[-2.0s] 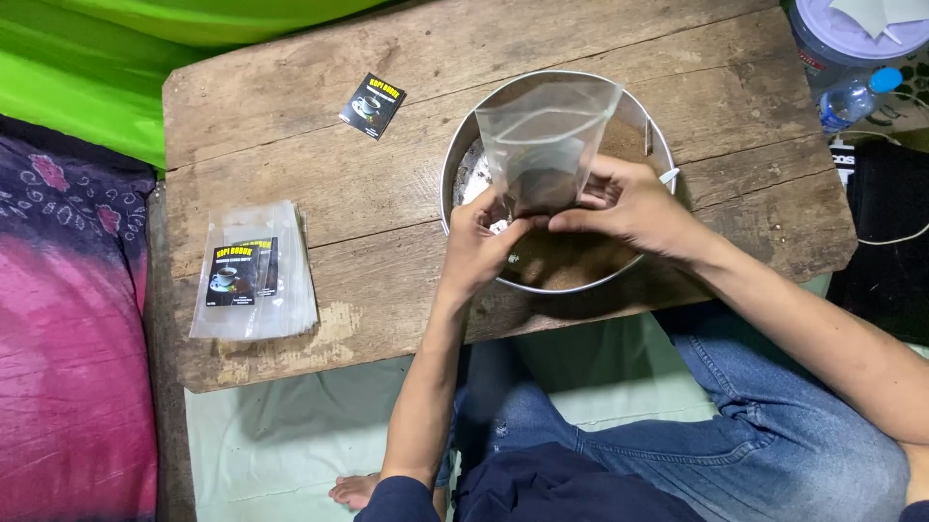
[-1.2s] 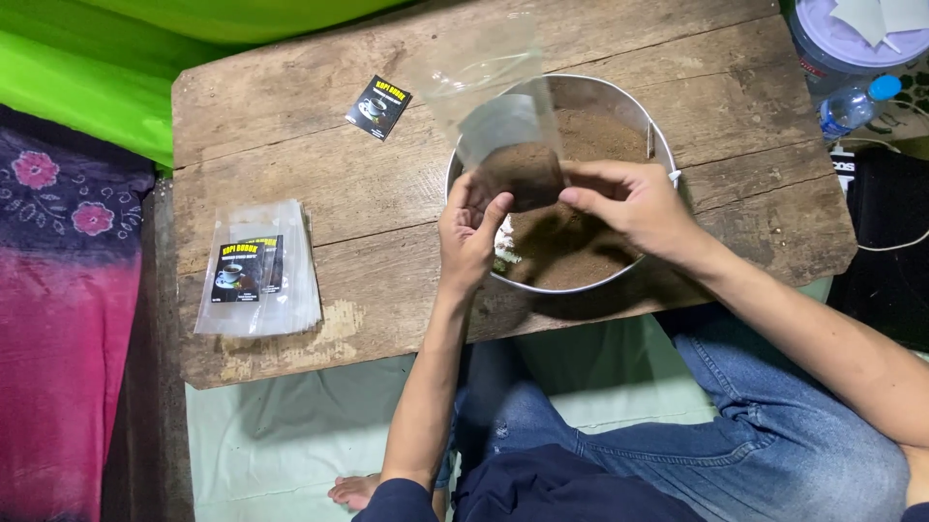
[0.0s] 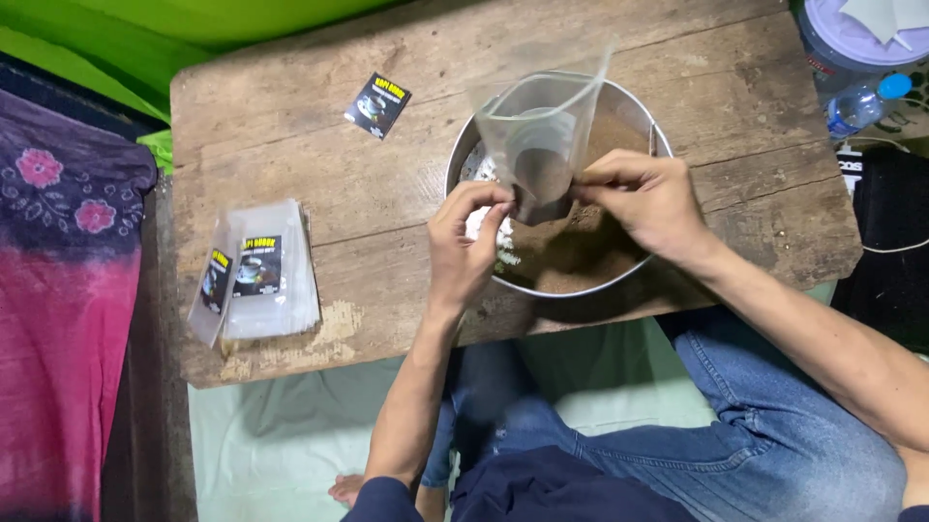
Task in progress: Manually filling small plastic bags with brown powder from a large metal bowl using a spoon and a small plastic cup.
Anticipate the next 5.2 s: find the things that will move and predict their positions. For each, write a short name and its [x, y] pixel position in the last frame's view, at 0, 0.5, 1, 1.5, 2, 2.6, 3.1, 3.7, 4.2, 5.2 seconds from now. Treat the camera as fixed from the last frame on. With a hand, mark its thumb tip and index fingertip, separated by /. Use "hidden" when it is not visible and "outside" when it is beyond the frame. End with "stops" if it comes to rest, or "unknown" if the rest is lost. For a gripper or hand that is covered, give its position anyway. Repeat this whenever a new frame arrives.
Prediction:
clear plastic zip pouch with brown powder: [540, 145] [534, 159] [556, 170] [551, 152] [556, 159] [533, 165] [539, 222] [544, 168] [542, 171] [534, 175]
left hand: [509, 203]/[513, 197] [514, 206]/[508, 202] [514, 205]/[517, 199] [514, 203]/[515, 198] [506, 202]/[514, 195] [537, 227]/[505, 169] [537, 223]/[536, 189] [551, 234]/[525, 179] [559, 247]/[513, 159] [533, 229]/[526, 206]
right hand: [574, 196]/[576, 187] [573, 195]/[581, 182] [577, 186]/[578, 188] [578, 181]/[581, 157] [584, 174]/[588, 165] [562, 199]/[568, 158] [552, 214]/[538, 167] [557, 217]/[559, 192] [557, 230]/[554, 195] [556, 216]/[550, 194]

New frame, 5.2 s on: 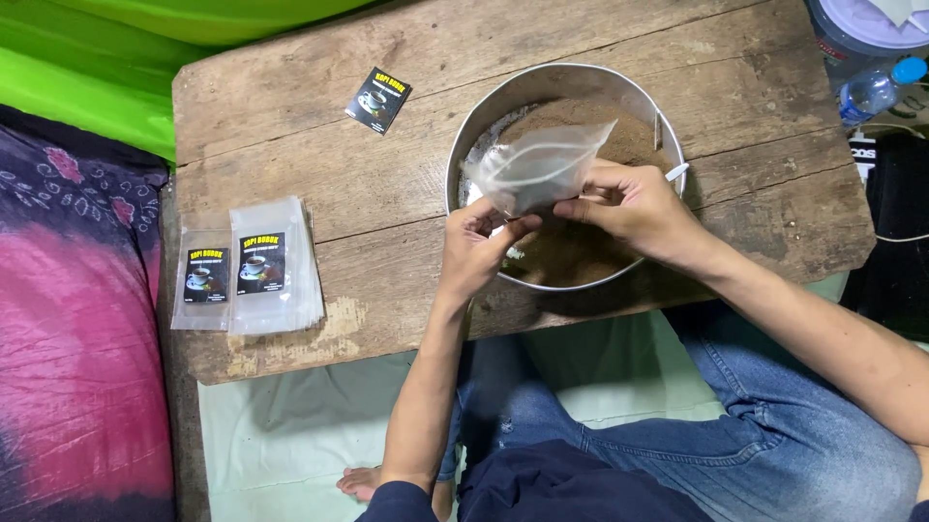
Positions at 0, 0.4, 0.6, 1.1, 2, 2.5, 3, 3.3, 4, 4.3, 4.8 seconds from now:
clear plastic zip pouch with brown powder: [537, 171] [547, 149] [555, 157] [553, 169] [567, 165] [539, 178] [519, 150] [523, 156] [532, 157] [548, 135] [490, 180]
left hand: [536, 227]/[528, 203] [554, 231]/[539, 204] [548, 234]/[529, 172] [549, 220]/[536, 209] [548, 231]/[543, 212] [533, 215]/[528, 199] [555, 229]/[514, 173] [530, 231]/[532, 213] [553, 226]/[558, 213] [596, 236]/[481, 138] [555, 169]/[492, 126]
right hand: [559, 213]/[554, 190] [559, 220]/[552, 164] [563, 219]/[559, 182] [563, 215]/[558, 189] [559, 226]/[555, 195] [565, 212]/[562, 185] [571, 206]/[570, 162] [581, 189]/[586, 177] [581, 191]/[582, 186] [591, 181]/[600, 166] [670, 160]/[681, 129]

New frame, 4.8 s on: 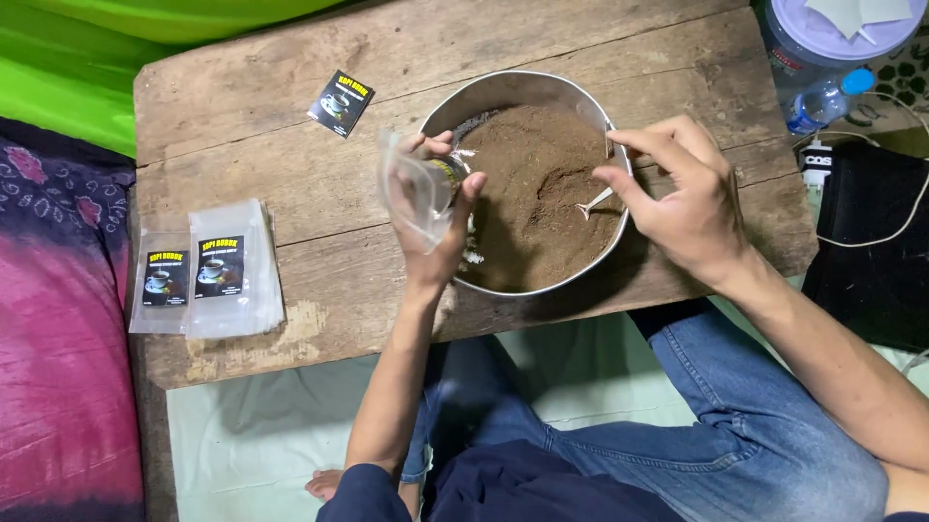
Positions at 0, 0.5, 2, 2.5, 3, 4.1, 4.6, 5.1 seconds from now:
clear plastic zip pouch with brown powder: [424, 186] [433, 187] [449, 188] [461, 190] [464, 193] [428, 192] [445, 196] [442, 194]
white plastic spoon: [599, 199] [610, 195] [611, 174] [629, 166] [626, 163] [550, 152] [560, 143] [574, 186]
left hand: [487, 174]/[425, 132] [505, 205]/[444, 136] [499, 251]/[432, 143] [520, 210]/[451, 146] [521, 210]/[453, 144] [480, 193]/[415, 141] [497, 201]/[433, 146] [497, 201]/[429, 148]
right hand: [602, 166]/[612, 136] [618, 188]/[615, 162] [643, 159]/[640, 153] [655, 149]/[660, 134] [653, 141]/[661, 131] [571, 159]/[559, 168] [581, 149]/[571, 152] [612, 191]/[596, 183]

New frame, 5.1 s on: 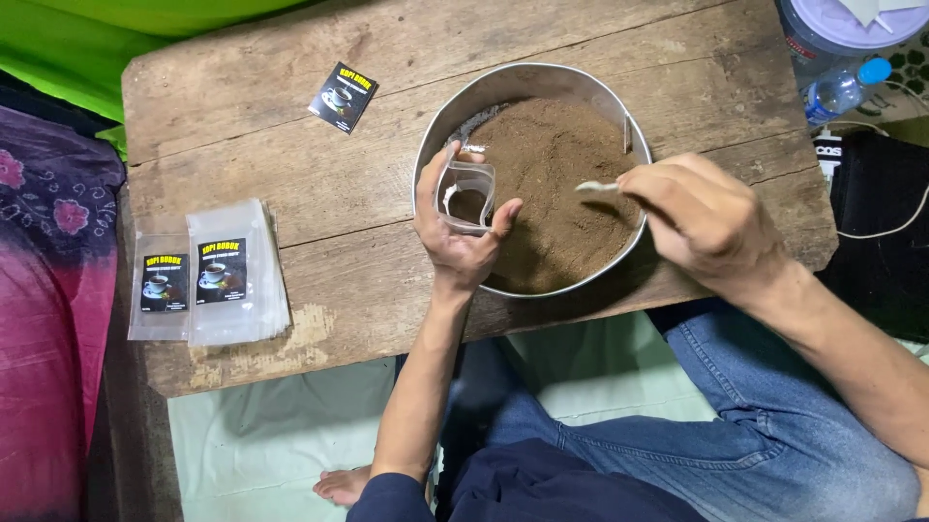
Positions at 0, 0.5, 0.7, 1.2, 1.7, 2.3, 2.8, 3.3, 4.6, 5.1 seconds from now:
white plastic spoon: [610, 187] [555, 224] [584, 196] [561, 198] [590, 195] [618, 174] [595, 182] [587, 190] [620, 203] [593, 221]
right hand: [641, 189]/[626, 182] [580, 215]/[568, 214] [607, 179]/[597, 177] [580, 184]/[567, 181] [612, 181]/[586, 185] [657, 166]/[624, 164] [617, 175]/[598, 186] [623, 182]/[601, 190] [645, 202]/[635, 186] [623, 201]/[606, 199]

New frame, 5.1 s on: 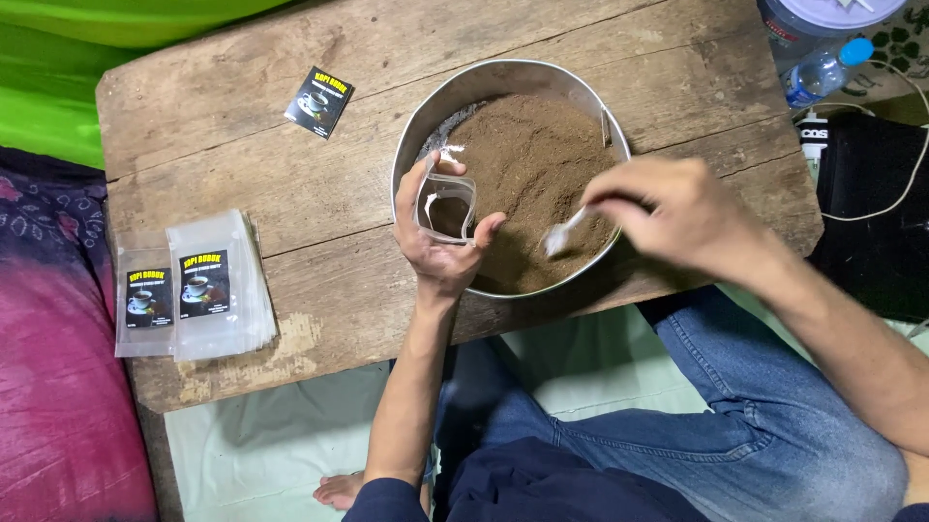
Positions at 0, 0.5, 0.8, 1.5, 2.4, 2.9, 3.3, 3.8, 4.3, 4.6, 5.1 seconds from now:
clear plastic zip pouch with brown powder: [446, 207] [448, 210] [451, 206] [448, 208] [472, 199] [460, 203] [462, 202] [460, 202] [463, 202] [460, 202] [443, 198]
white plastic spoon: [575, 222] [620, 171] [617, 170] [615, 155] [594, 116] [550, 138] [527, 116] [536, 156] [556, 176] [523, 154] [548, 114]
left hand: [507, 216]/[433, 158] [509, 218]/[436, 160] [510, 215]/[438, 159] [509, 217]/[435, 158] [526, 211]/[451, 153] [521, 209]/[445, 153] [522, 208]/[447, 155] [523, 206]/[446, 150] [520, 207]/[446, 152] [519, 205]/[444, 153] [501, 200]/[422, 153]
right hand: [604, 200]/[587, 199] [659, 154]/[642, 146] [639, 158]/[626, 150] [652, 141]/[650, 124] [639, 104]/[644, 85] [573, 138]/[570, 139] [543, 117]/[534, 116] [544, 176]/[545, 170] [566, 200]/[561, 191] [532, 176]/[529, 163] [576, 107]/[567, 110]

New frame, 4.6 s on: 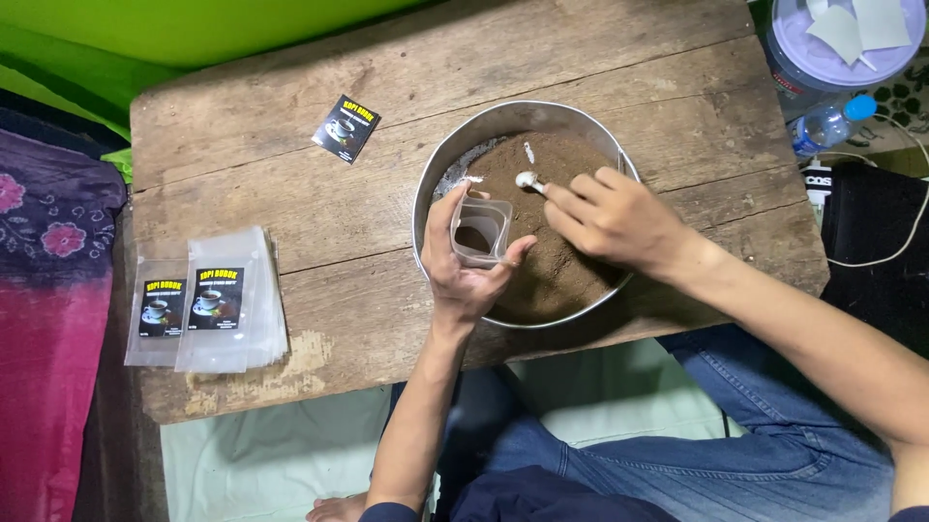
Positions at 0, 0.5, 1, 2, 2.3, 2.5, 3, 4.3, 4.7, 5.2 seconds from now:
white plastic spoon: [540, 187] [565, 148] [556, 134] [594, 214] [598, 215] [596, 225] [584, 219] [619, 189] [629, 177] [544, 205]
left hand: [537, 238]/[467, 184] [520, 232]/[444, 183] [521, 231]/[449, 179] [521, 237]/[448, 188] [523, 240]/[447, 186] [525, 240]/[450, 186] [535, 249]/[464, 190] [542, 244]/[474, 189] [544, 244]/[479, 189] [544, 253]/[483, 189]
right hand: [548, 208]/[545, 196] [592, 143]/[583, 146] [584, 123]/[573, 120] [623, 199]/[608, 200] [633, 201]/[621, 199] [624, 210]/[613, 206] [609, 212]/[595, 205] [645, 180]/[633, 169] [664, 166]/[652, 154] [599, 196]/[577, 193]

